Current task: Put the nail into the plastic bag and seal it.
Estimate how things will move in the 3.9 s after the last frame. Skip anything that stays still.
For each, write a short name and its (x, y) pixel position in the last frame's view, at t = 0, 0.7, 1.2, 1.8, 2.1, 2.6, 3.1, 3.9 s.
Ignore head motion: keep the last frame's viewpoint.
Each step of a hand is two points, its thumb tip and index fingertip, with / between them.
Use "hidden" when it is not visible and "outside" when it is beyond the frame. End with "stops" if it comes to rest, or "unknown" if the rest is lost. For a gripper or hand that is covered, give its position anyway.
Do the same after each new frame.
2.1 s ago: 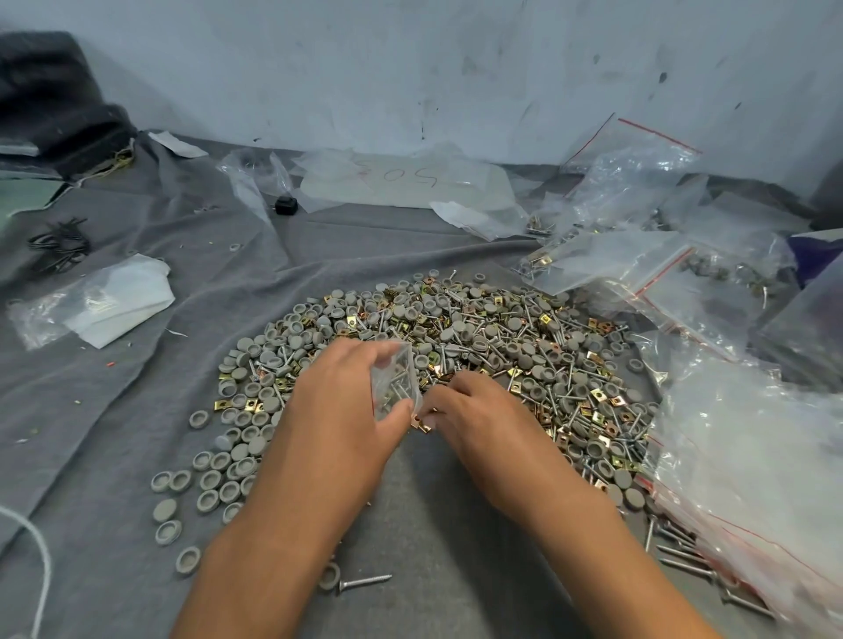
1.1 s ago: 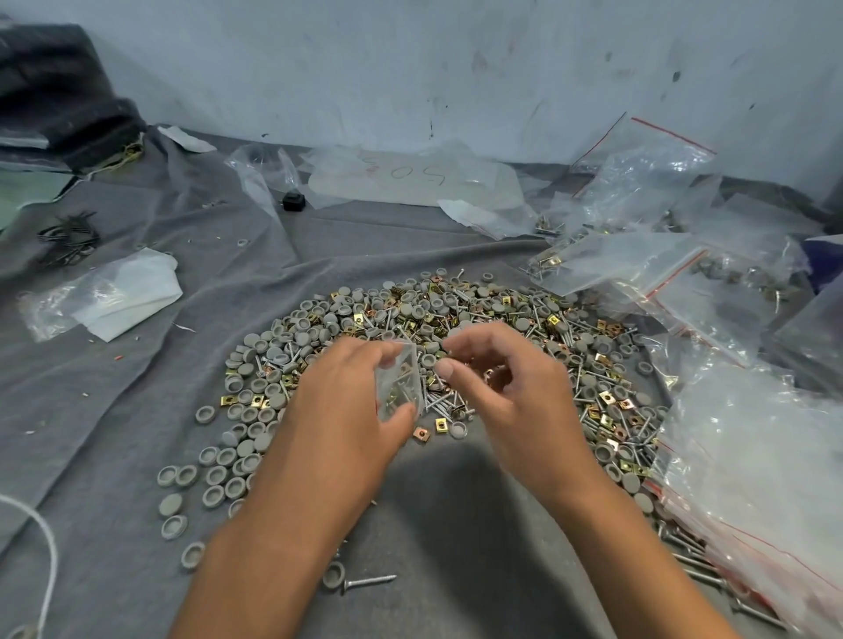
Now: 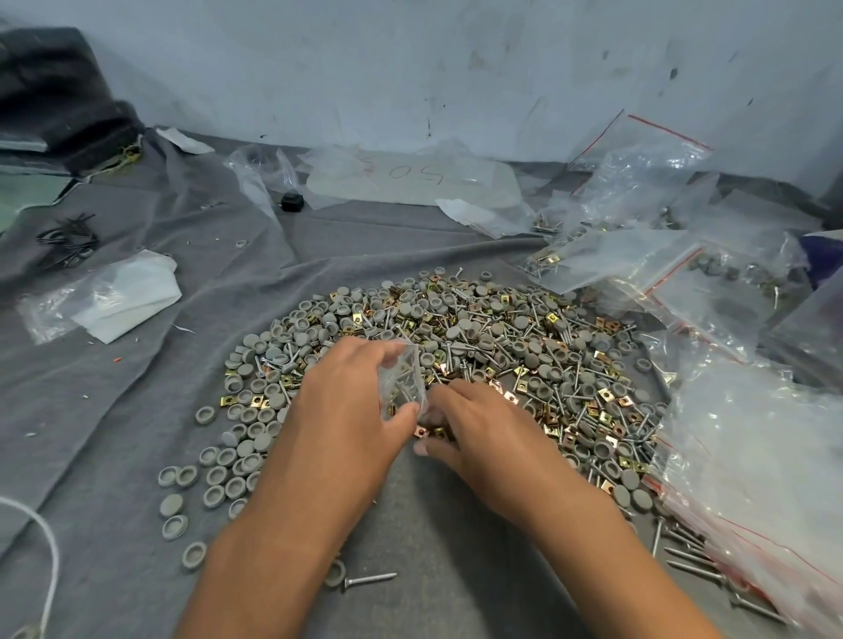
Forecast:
small clear zip bag: (402, 382) (405, 383) (407, 384) (415, 390) stops
copper square clip nut: (420, 431) (449, 339) hidden hidden hidden hidden hidden hidden
left hand: (420, 401)/(412, 333) (422, 404)/(417, 340) (428, 405)/(419, 336) (434, 406)/(427, 342) stops
right hand: (410, 432)/(419, 415) (450, 350)/(449, 337) (447, 434)/(450, 433) (435, 373)/(428, 369) (498, 380)/(492, 359) (479, 392)/(486, 366) (480, 365)/(478, 363) (437, 384)/(443, 359)

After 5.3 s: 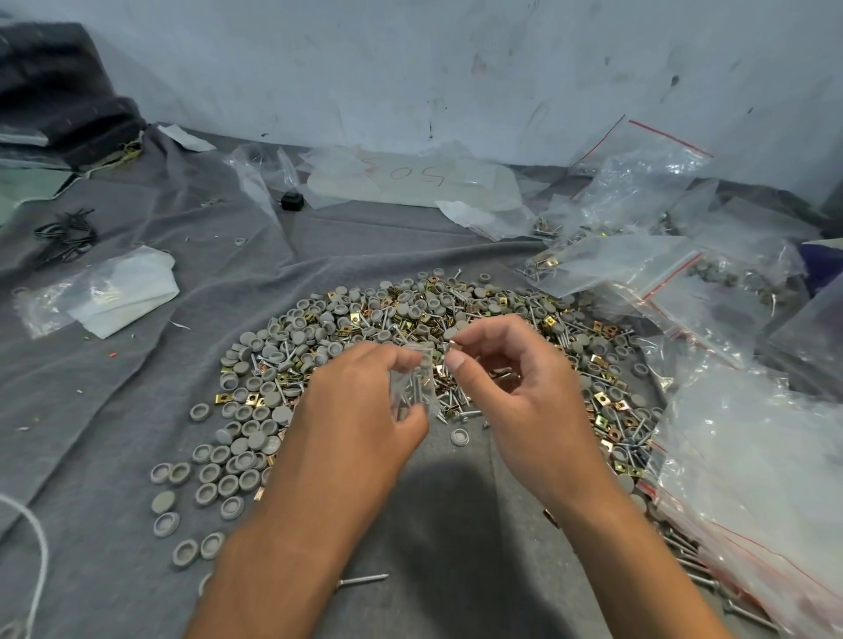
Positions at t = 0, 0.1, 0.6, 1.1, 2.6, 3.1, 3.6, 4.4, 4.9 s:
small clear zip bag: (411, 389) (412, 391) (412, 387) (413, 387) (365, 366) (402, 371) (438, 400) (452, 388) (447, 408)
left hand: (427, 402)/(429, 350) (431, 403)/(430, 350) (433, 399)/(431, 343) (433, 399)/(430, 342) (306, 286)/(348, 289) (399, 339)/(385, 297) (427, 355)/(401, 301) (425, 358)/(397, 315) (455, 370)/(405, 319)
right hand: (449, 354)/(452, 344) (430, 374)/(432, 362) (487, 405)/(491, 387) (494, 405)/(496, 395) (408, 394)/(387, 377) (456, 350)/(440, 347) (477, 349)/(473, 350) (485, 341)/(476, 350) (463, 350)/(488, 324)

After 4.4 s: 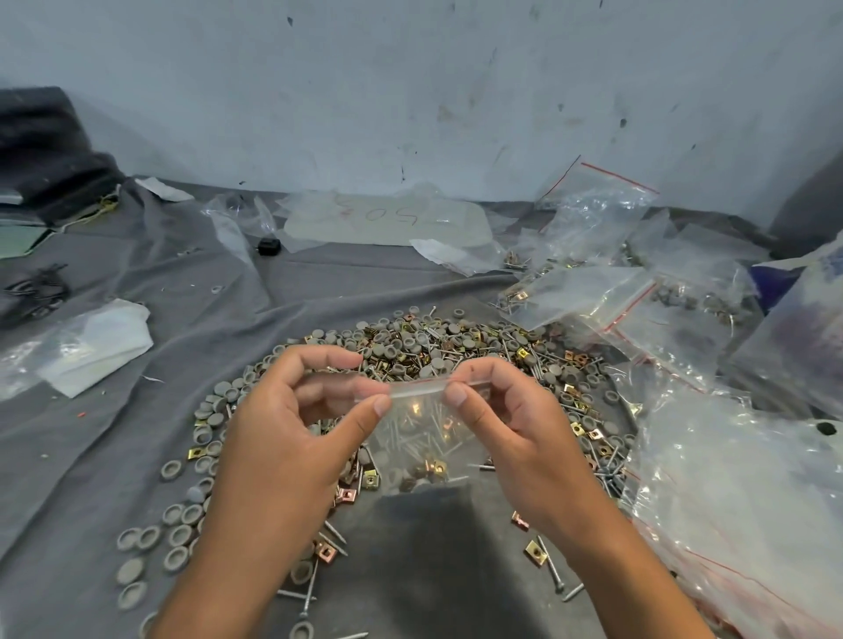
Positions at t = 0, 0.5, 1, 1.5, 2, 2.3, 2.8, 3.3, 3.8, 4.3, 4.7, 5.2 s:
small clear zip bag: (419, 435) (413, 456) (424, 467) (490, 356) hidden hidden hidden hidden hidden hidden hidden hidden
small clear zip bag: hidden hidden hidden hidden hidden hidden hidden hidden (801, 420) (406, 372) (392, 385) (420, 462)
left hand: (391, 407)/(362, 365) (418, 419)/(369, 370) (413, 426)/(379, 383) (370, 380)/(334, 334) (361, 373)/(345, 337) (388, 383)/(375, 349) (407, 418)/(406, 377) (402, 419)/(414, 375) (477, 436)/(463, 390) (392, 378)/(398, 362) (348, 365)/(305, 371) (412, 434)/(407, 425)
right hand: (449, 386)/(441, 395) (427, 397)/(449, 371) (435, 420)/(462, 361) (498, 279)/(515, 257) (682, 455)/(695, 426) (740, 487)/(731, 474) (739, 484)/(744, 419) (777, 481)/(775, 419) (807, 437)/(785, 312) (506, 341)/(439, 367) (432, 398)/(427, 382) (404, 414)/(402, 428)

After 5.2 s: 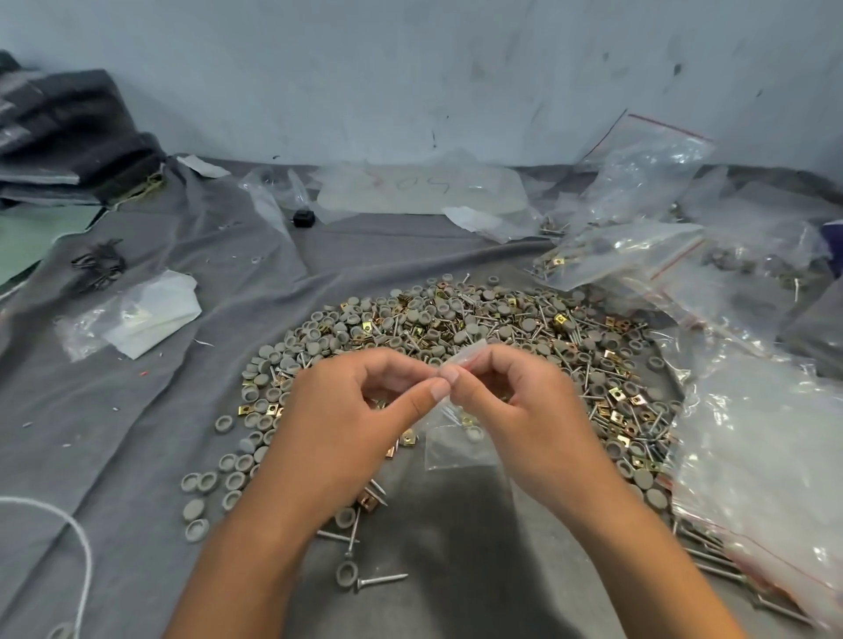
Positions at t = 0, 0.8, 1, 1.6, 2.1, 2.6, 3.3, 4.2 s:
small clear zip bag: (458, 415) (445, 380) (463, 389) (478, 415) (475, 419) (407, 336) (452, 400) (401, 362)
grey plastic caps: hidden hidden hidden (523, 384) (496, 403) hidden hidden hidden
left hand: (451, 387)/(445, 379) (408, 382)/(439, 363) (466, 424)/(473, 375) (507, 445)/(504, 384) (510, 442)/(510, 389) (440, 367)/(416, 307) (479, 430)/(478, 362) (428, 377)/(409, 313)
right hand: (442, 370)/(439, 384) (593, 445)/(586, 410) (597, 435)/(588, 415) (530, 391)/(518, 385) (481, 420)/(490, 381) (566, 455)/(568, 428) (545, 432)/(542, 424) (494, 410)/(493, 407)

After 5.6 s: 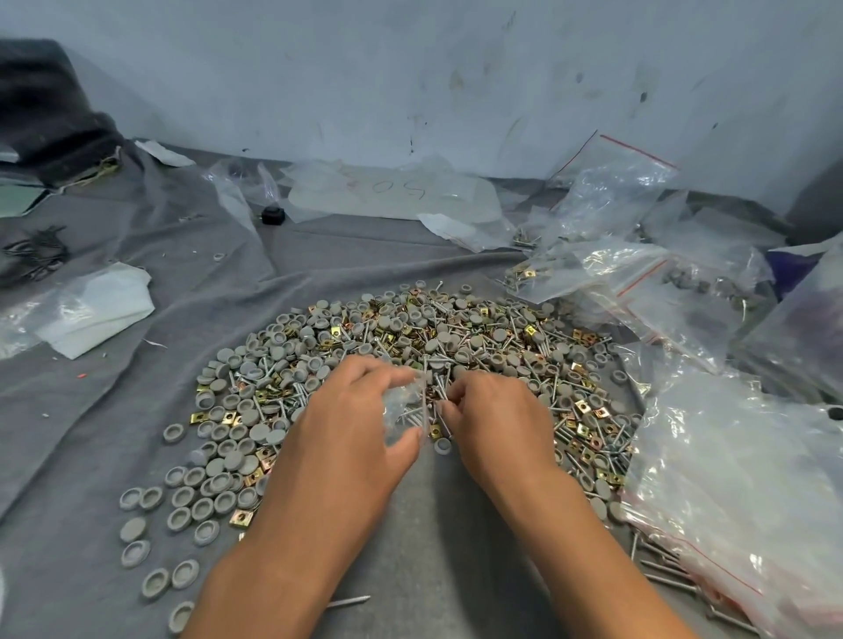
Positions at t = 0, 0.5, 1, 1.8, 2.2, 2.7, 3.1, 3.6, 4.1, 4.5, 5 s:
right hand: (440, 392)/(454, 394) (445, 381)/(447, 385) (442, 391)/(444, 372) (432, 383)/(456, 375) (461, 377)/(458, 383) (453, 372)/(451, 352) (468, 411)/(473, 400) (467, 405)/(470, 403) (482, 383)/(485, 382) (407, 405)/(410, 391) (449, 416)/(453, 401)

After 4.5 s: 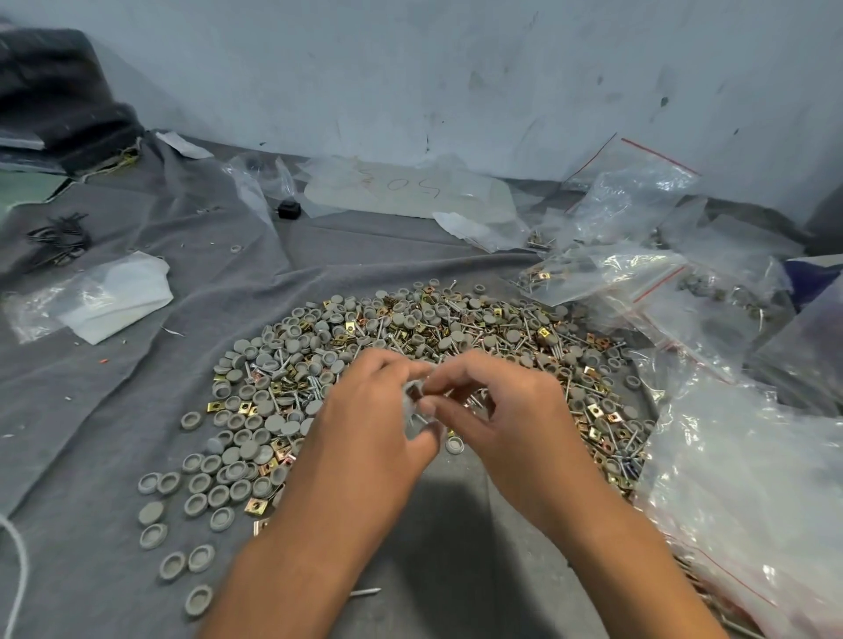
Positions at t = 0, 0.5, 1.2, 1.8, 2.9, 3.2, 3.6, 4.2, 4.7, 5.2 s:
small clear zip bag: (418, 406) (416, 401) (414, 399) (412, 397) (415, 406) (411, 396) (404, 395) stops
steel nail: hidden hidden hidden hidden hidden hidden hidden (500, 399) (512, 412) (565, 393)
left hand: (448, 423)/(440, 365) (437, 423)/(434, 354) (438, 419)/(432, 351) (432, 416)/(425, 352) (441, 421)/(435, 362) (436, 418)/(427, 353) (429, 416)/(420, 348) stops
right hand: (423, 402)/(428, 389) (461, 415)/(466, 400) (457, 411)/(449, 392) (503, 389)/(495, 366) (428, 405)/(422, 383) (450, 401)/(456, 395) (457, 432)/(453, 428) (494, 399)/(488, 395) (498, 410)/(507, 424) (560, 415)/(554, 377)

